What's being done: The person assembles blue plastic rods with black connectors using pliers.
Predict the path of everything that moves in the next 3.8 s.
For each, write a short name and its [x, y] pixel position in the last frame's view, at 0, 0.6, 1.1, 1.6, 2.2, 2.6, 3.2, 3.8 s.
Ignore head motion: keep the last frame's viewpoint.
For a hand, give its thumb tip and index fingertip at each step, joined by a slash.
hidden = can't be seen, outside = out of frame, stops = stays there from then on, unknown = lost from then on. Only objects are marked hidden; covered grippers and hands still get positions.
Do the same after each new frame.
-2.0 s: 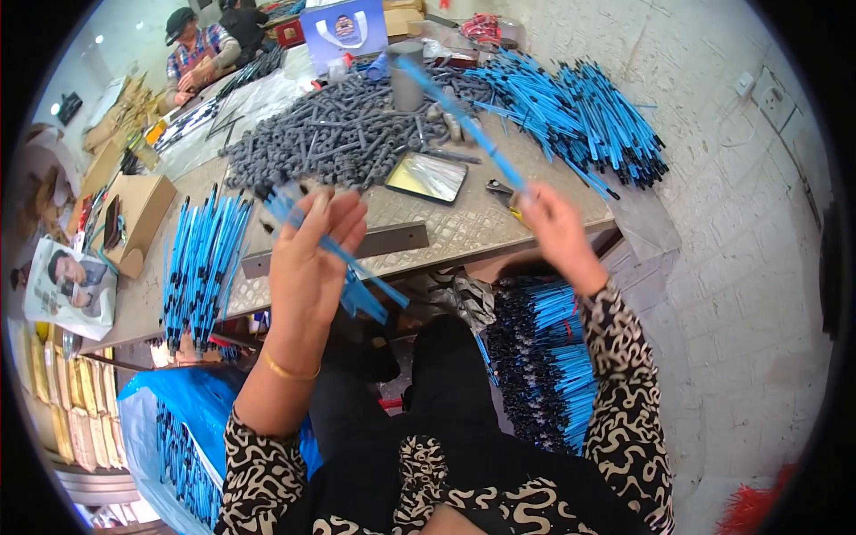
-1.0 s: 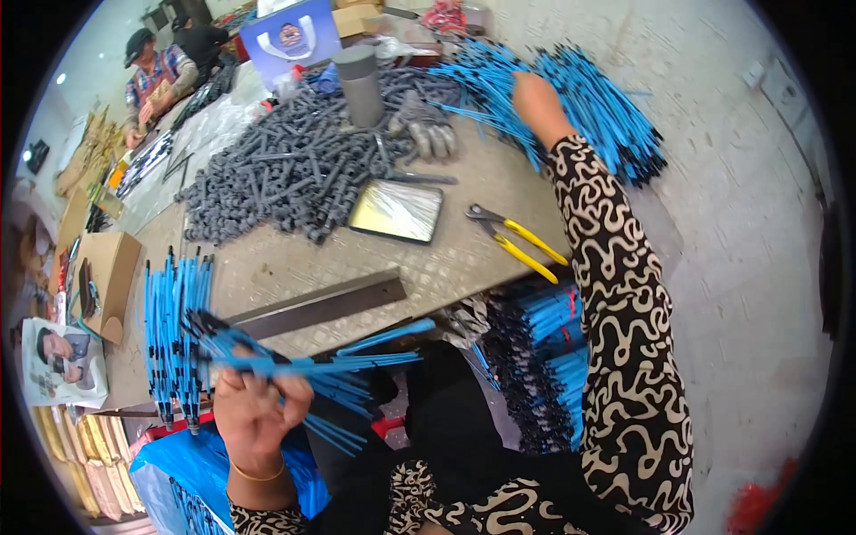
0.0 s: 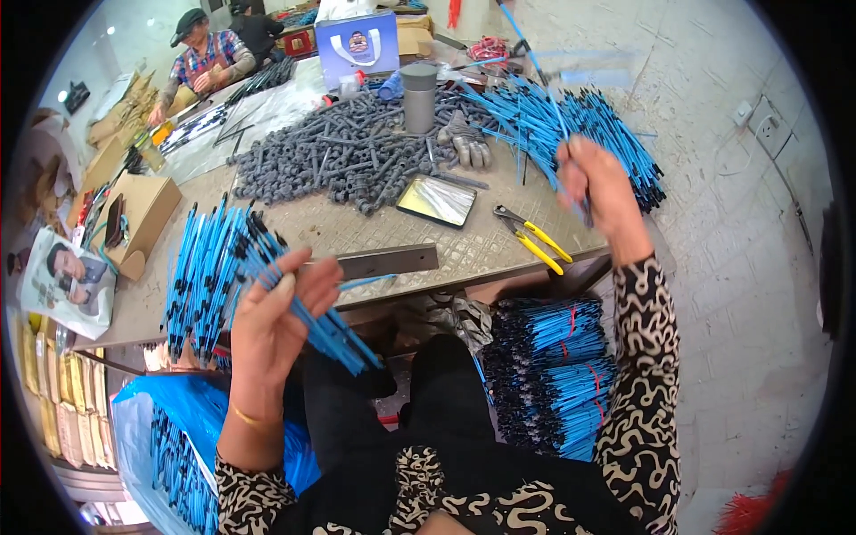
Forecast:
bundle of blue rods with black connectors: [294, 297] [332, 282] [347, 265] [333, 304] [327, 287] [288, 267] [306, 277] [322, 317]
left hand: [289, 276]/[310, 254] [350, 269]/[340, 241] [335, 254]/[331, 232] [311, 319]/[321, 297] [335, 266]/[344, 251] [306, 243]/[298, 234] [272, 279]/[285, 271] [341, 326]/[366, 310]
right hand: [574, 141]/[565, 161] [456, 320]/[450, 346] [482, 329]/[470, 302] [563, 152]/[568, 144] [483, 203]/[497, 201] [405, 325]/[400, 306] [516, 145]/[516, 136] [553, 132]/[558, 127]

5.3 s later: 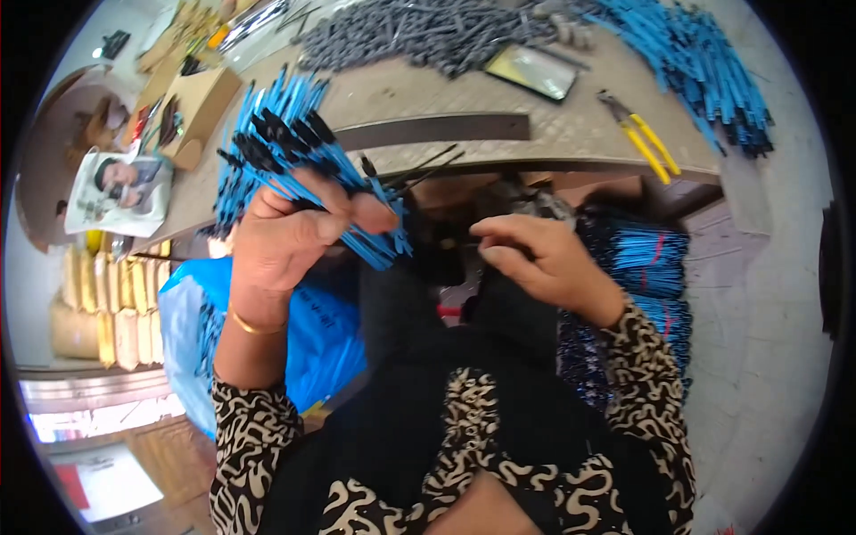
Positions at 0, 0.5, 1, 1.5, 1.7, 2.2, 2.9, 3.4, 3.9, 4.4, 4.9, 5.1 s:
bundle of blue rods with black connectors: [321, 185] [300, 300] [290, 312] [304, 281] [348, 199] [407, 146] [398, 147] [383, 152] [385, 153] [390, 153] stops
thin metal wire: hidden hidden hidden hidden hidden hidden hidden hidden [387, 99] [410, 100] [400, 110] [397, 111]
left hand: [315, 227]/[337, 187] [234, 242]/[275, 235] [378, 387]/[420, 357] [323, 374]/[357, 331] [344, 234]/[377, 192] [428, 168]/[442, 146] [427, 154]/[439, 134] [402, 150]/[415, 134] [401, 154]/[411, 138] [404, 160]/[412, 144] [409, 166]/[421, 150] [410, 167]/[423, 149]
right hand: [488, 261]/[479, 231] [394, 343]/[348, 215] [410, 310]/[388, 222] [402, 242]/[350, 211] [426, 117]/[373, 134] [561, 70]/[563, 65] [555, 57]/[563, 60] [448, 82]/[440, 72] [424, 107]/[415, 91] [418, 101]/[424, 97] [409, 113]/[415, 109] [411, 114]/[418, 106]

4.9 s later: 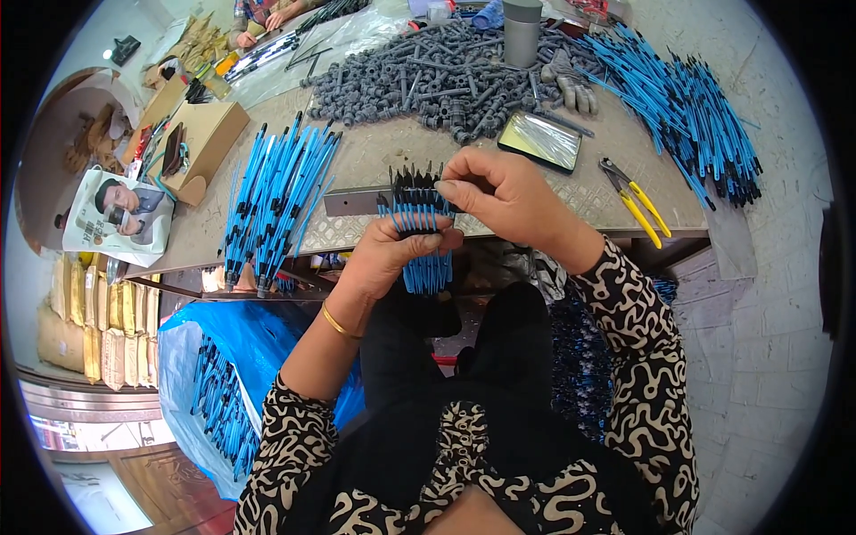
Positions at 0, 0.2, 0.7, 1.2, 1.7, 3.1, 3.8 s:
bundle of blue rods with black connectors: [420, 225] [422, 224] [423, 227] [422, 228] [422, 230] [427, 235] [433, 239]
thin metal wire: [436, 187] [435, 190] [427, 198] [429, 199] [424, 205] [410, 213] [415, 220]
left hand: [436, 238]/[447, 222] [437, 240]/[448, 221] [441, 244]/[452, 224] [438, 246]/[449, 220] [437, 250]/[451, 224] [442, 253]/[455, 239] [449, 261]/[461, 248]
right hand: [446, 193]/[450, 187] [449, 195]/[455, 186] [448, 199]/[452, 187] [447, 201]/[454, 192] [442, 204]/[448, 196] [449, 222]/[424, 205] [444, 222]/[426, 207]

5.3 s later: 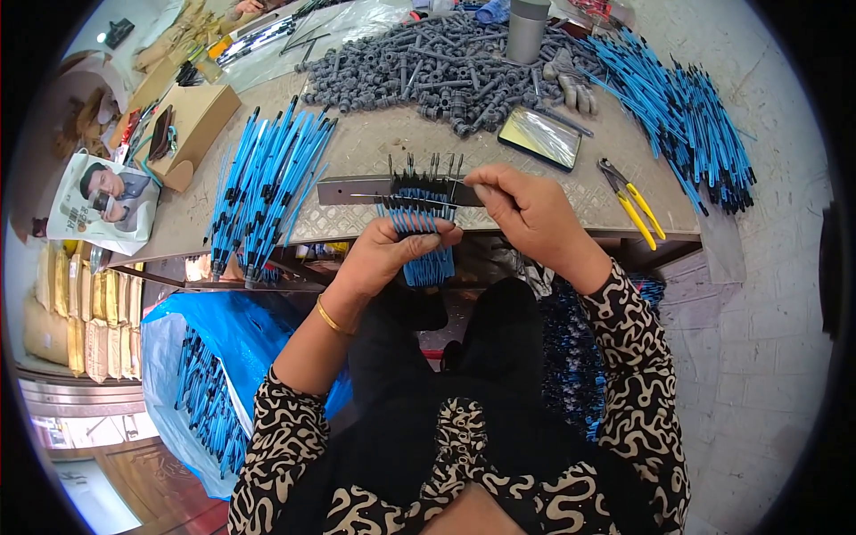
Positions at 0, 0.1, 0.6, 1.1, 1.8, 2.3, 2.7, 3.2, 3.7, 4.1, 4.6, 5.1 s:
thin metal wire: [401, 199] [403, 198] [407, 205] [416, 216] [425, 226] [429, 232] [428, 236] [432, 245] [430, 248] [426, 228] [422, 212] [414, 221]
thin metal wire: [453, 181] [454, 180] [450, 189] [446, 196] [436, 195] [431, 199] [429, 202] [425, 205] [422, 207] [414, 197] [409, 180] [405, 198]
left hand: [435, 241]/[448, 227] [434, 241]/[449, 228] [436, 245]/[451, 231] [438, 250]/[454, 237] [442, 256]/[457, 241] [441, 258]/[457, 244] [443, 261]/[457, 247] [443, 264]/[454, 254] [437, 267]/[450, 259] [434, 259]/[450, 243] [430, 253]/[439, 241] [426, 260]/[430, 245]
right hand: [485, 193]/[476, 179] [486, 192]/[477, 179] [481, 196]/[473, 181] [474, 207]/[465, 190] [459, 207]/[449, 191] [453, 216]/[442, 197] [451, 215]/[439, 196] [447, 219]/[433, 201] [438, 221]/[423, 202] [440, 204]/[422, 190] [435, 196]/[420, 184] [432, 210]/[413, 194]

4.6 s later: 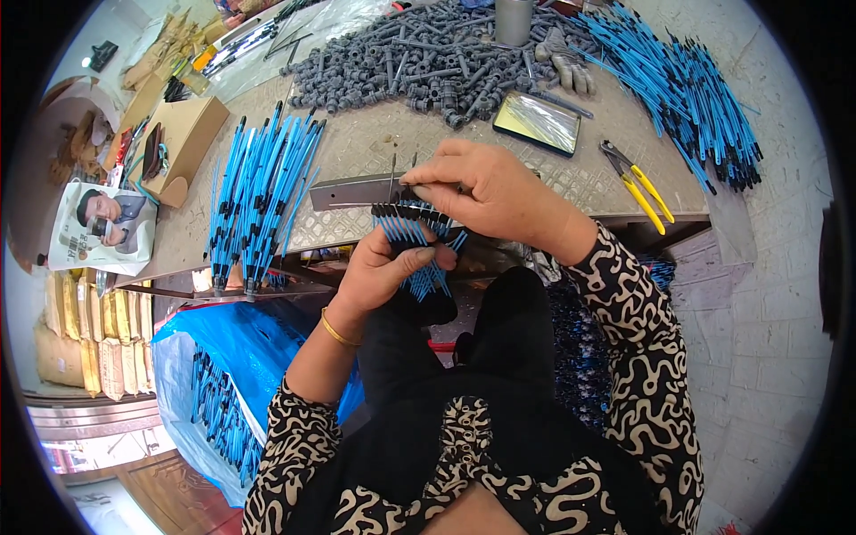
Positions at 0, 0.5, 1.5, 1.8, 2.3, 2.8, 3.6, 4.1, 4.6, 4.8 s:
bundle of blue rods with black connectors: [415, 237] [411, 242] [433, 238] [439, 234] [425, 238] [421, 229] stops
thin metal wire: [417, 214] [409, 224] [436, 238] [439, 223] [419, 229] [415, 212] [411, 214] stops
thin metal wire: [399, 183] [396, 203] [407, 205] [427, 196] [417, 202] [410, 185] stops
left hand: [428, 257]/[438, 243] [424, 265]/[428, 249] [454, 266]/[467, 254] [452, 257]/[466, 243] [443, 260]/[458, 246] [439, 253]/[452, 238] [434, 253]/[447, 240] stops
right hand: [428, 198]/[412, 187] [426, 213]/[404, 198] [420, 191]/[423, 184] [475, 201]/[483, 201] [460, 200]/[464, 193] [509, 112]/[515, 111] [547, 115]/[552, 110] [554, 115]/[559, 110] [556, 110]/[561, 108] [553, 117]/[559, 115]

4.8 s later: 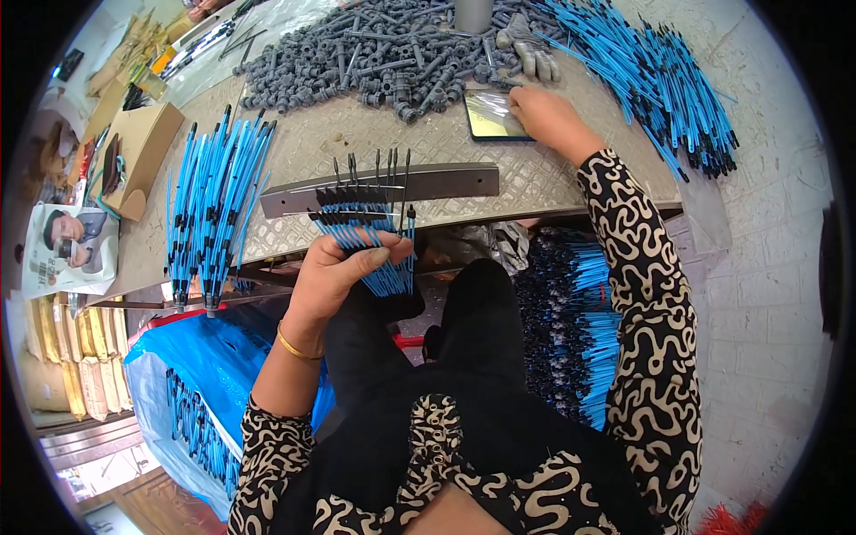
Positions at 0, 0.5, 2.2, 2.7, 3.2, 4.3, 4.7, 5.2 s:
bundle of blue rods with black connectors: [365, 234] [361, 229] hidden [360, 232] [349, 234] [343, 239] [357, 249] [375, 361]
thin metal wire: [357, 214] [352, 211] hidden [348, 219] [328, 220] [318, 217] [359, 207] [355, 339]
thin metal wire: [360, 186] [353, 184] hidden [354, 187] [331, 191] [326, 193] [363, 188] [365, 340]
thin metal wire: hidden hidden [415, 150] [392, 151] [368, 154] [347, 160] hidden hidden
right hand: [514, 105]/[520, 103] [515, 103]/[515, 100] [446, 157]/[423, 149] [421, 153]/[402, 151] [391, 158]/[376, 152] [363, 167]/[363, 156] [415, 199]/[371, 181] [433, 313]/[412, 311]

